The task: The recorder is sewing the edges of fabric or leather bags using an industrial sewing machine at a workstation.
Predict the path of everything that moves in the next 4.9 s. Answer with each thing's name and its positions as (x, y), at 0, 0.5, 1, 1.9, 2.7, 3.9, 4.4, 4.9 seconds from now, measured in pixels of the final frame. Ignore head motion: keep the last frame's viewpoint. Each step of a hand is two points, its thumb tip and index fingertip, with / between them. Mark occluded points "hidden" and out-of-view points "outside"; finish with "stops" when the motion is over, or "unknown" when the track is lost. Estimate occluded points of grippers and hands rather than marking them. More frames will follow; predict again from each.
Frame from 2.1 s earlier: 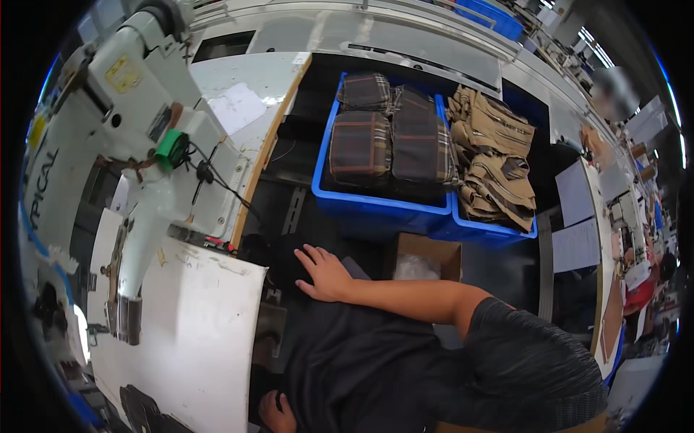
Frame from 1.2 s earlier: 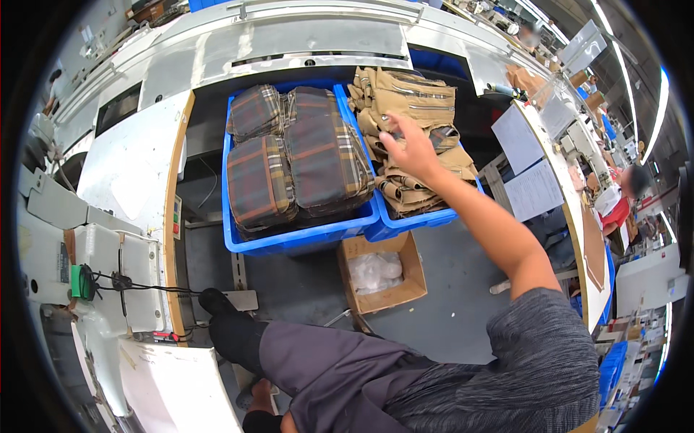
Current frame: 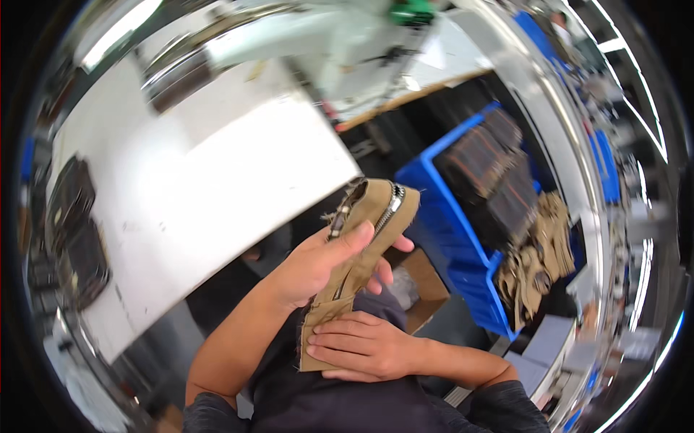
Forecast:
tan and plaid zippered gusset loop: (356, 260) (227, 269) (229, 279) (149, 332) (178, 218) (172, 219) (182, 224) (183, 230)
left hand: (362, 217)/(395, 215) (228, 249)/(244, 213) (217, 246)/(215, 218) (119, 327)/(139, 313) (203, 292)/(195, 252) (218, 274)/(218, 260) (204, 284)/(206, 273) (177, 300)/(174, 292)
right hand: (340, 378)/(322, 352) (275, 257)/(269, 224) (269, 272)/(264, 258) (246, 407)/(245, 393) (268, 336)/(254, 315) (279, 327)/(273, 314) (446, 206)/(451, 194) (483, 207)/(503, 189)

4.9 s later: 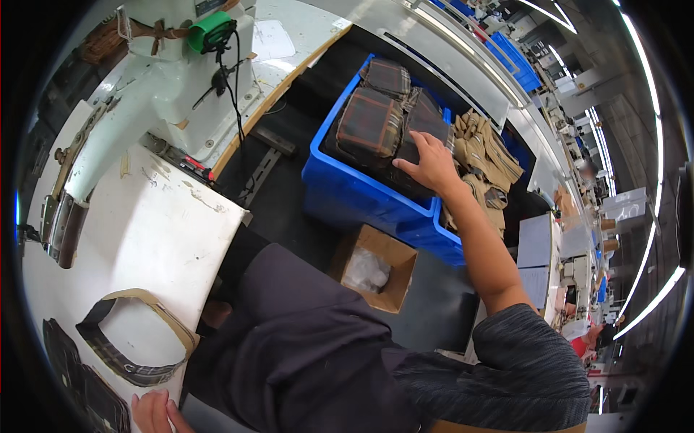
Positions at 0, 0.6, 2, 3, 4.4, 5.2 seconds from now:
tan and plaid zippered gusset loop: (138, 337) (138, 337) (142, 326) (123, 328) (162, 321) (219, 353)
tan and plaid bag panel with white label: (425, 141) (462, 113) (201, 423) (140, 394) (161, 397) (171, 400)
left hand: (167, 398)/(162, 392) (175, 400)/(167, 391) (93, 351)/(81, 336) (114, 367)/(125, 368) (147, 370)/(143, 359) (130, 379)/(135, 378)
right hand: (397, 162)/(410, 135) (478, 119)/(478, 111) (219, 392)/(206, 386) (131, 342)/(133, 330) (153, 352)/(154, 340) (144, 321)/(158, 339)

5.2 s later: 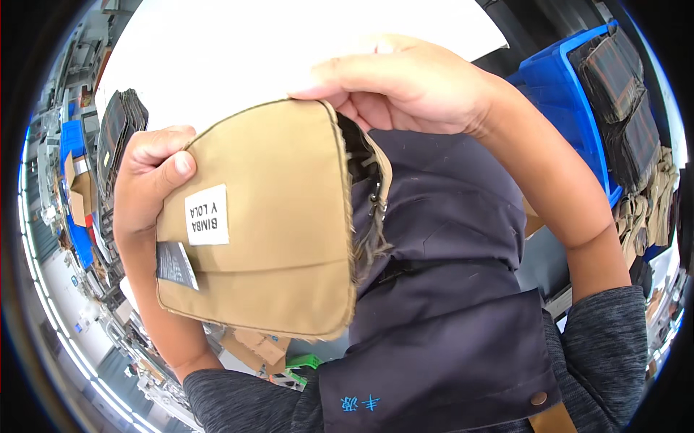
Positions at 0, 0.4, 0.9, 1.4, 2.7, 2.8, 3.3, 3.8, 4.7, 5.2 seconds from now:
tan and plaid zippered gusset loop: (371, 179) (363, 150) (400, 157) (307, 193) (413, 150) (420, 158) (365, 113) (277, 28) (237, 14) (218, 9)
tan and plaid bag panel with white label: (258, 216) (266, 191) (277, 209) (291, 254) (273, 222) (270, 220) (208, 158) (176, 36) (150, 40) outside
left hand: (199, 161)/(209, 164) (215, 141)/(224, 141) (233, 180)/(231, 159) (253, 224)/(255, 200) (227, 173)/(228, 156) (229, 166)/(232, 151) (196, 81)/(212, 75) outside (176, 43)/outside (194, 0)/outside
right hand: (296, 68)/(297, 111) (294, 65)/(292, 81) (335, 90)/(310, 103) (336, 187)/(310, 186) (376, 99)/(351, 117) (351, 89)/(329, 119) (239, 71)/(275, 88) outside outside/(167, 2) outside

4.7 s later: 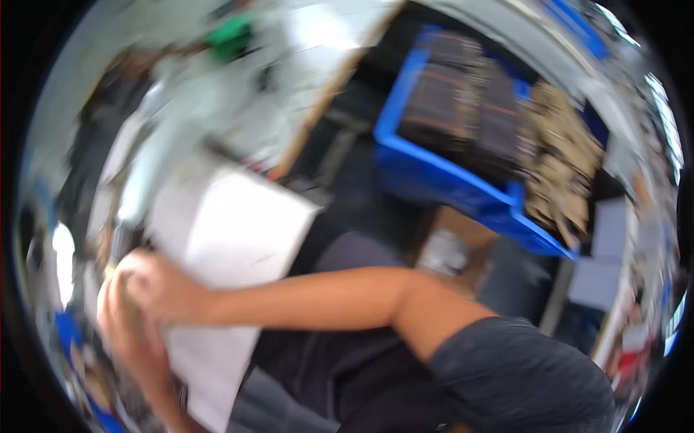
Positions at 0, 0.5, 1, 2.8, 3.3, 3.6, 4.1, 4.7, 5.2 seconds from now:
tan and plaid zippered gusset loop: (169, 301) (158, 297) (155, 303) (148, 307) (168, 320) (150, 293) (155, 311) (159, 305) (159, 309)
tan and plaid bag panel with white label: (130, 309) (120, 280) (110, 283) (102, 263) (103, 273) (113, 287) stops
left hand: (146, 309)/(117, 277) (143, 292)/(124, 280) (134, 295)/(119, 280) (111, 282)/(110, 269) (114, 275)/(110, 268) (141, 300)/(124, 288) (127, 303)/(119, 291) (142, 301)/(131, 295) (134, 301)/(127, 290)
right hand: (131, 280)/(123, 278) (160, 277)/(138, 269) (164, 280)/(131, 268) (122, 273)/(149, 288) (131, 278)/(155, 293) (160, 284)/(146, 276) (155, 289)/(138, 286) (165, 286)/(139, 280) (165, 280)/(142, 283)

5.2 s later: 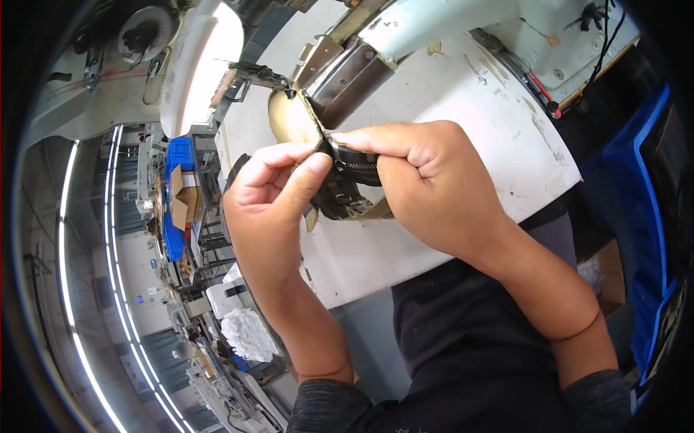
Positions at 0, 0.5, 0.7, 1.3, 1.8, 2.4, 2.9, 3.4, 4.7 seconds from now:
tan and plaid zippered gusset loop: (352, 184) (368, 171) (355, 155) (350, 148) (339, 150) (318, 187) (310, 201) (317, 197) (351, 199)
tan and plaid bag panel with white label: (293, 124) (284, 139) (269, 143) (275, 112) (291, 104) (288, 103) (286, 100) (281, 99) (253, 143)
left hand: (316, 159)/(308, 142) (337, 168)/(327, 140) (327, 152)/(313, 119) (310, 128)/(306, 99) (306, 138)/(288, 119) (291, 141)/(291, 118) (295, 143)/(302, 119) (291, 130)/(298, 107) (304, 132)/(306, 118)
right hand: (385, 154)/(341, 143) (386, 152)/(345, 133) (365, 154)/(332, 121) (359, 154)/(335, 118) (350, 163)/(353, 158) (317, 137)/(316, 140) (321, 138)/(339, 166) (322, 123)/(352, 153) (323, 123)/(338, 149)

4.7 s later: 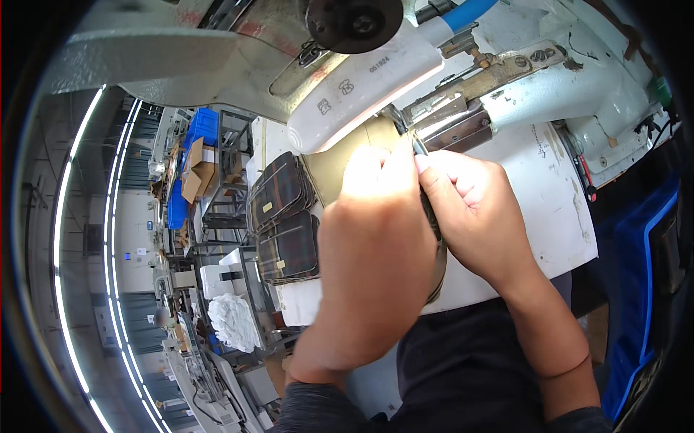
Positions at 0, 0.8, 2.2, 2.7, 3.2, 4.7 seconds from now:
tan and plaid zippered gusset loop: (434, 244) (461, 249) (413, 192) (384, 196) (386, 201) (412, 220)
tan and plaid bag panel with white label: (347, 160) (379, 192) (385, 130) (376, 122) (383, 124) (386, 137)
left hand: (411, 172)/(410, 155) (452, 256)/(455, 230) (393, 172)/(403, 144) (375, 151)/(371, 128) (359, 172)/(397, 146) (381, 155)/(386, 138)
right hand: (423, 165)/(425, 190) (460, 247)/(446, 225) (431, 177)/(425, 162) (412, 162)/(423, 172) (420, 174)/(428, 194) (433, 205)/(473, 232)

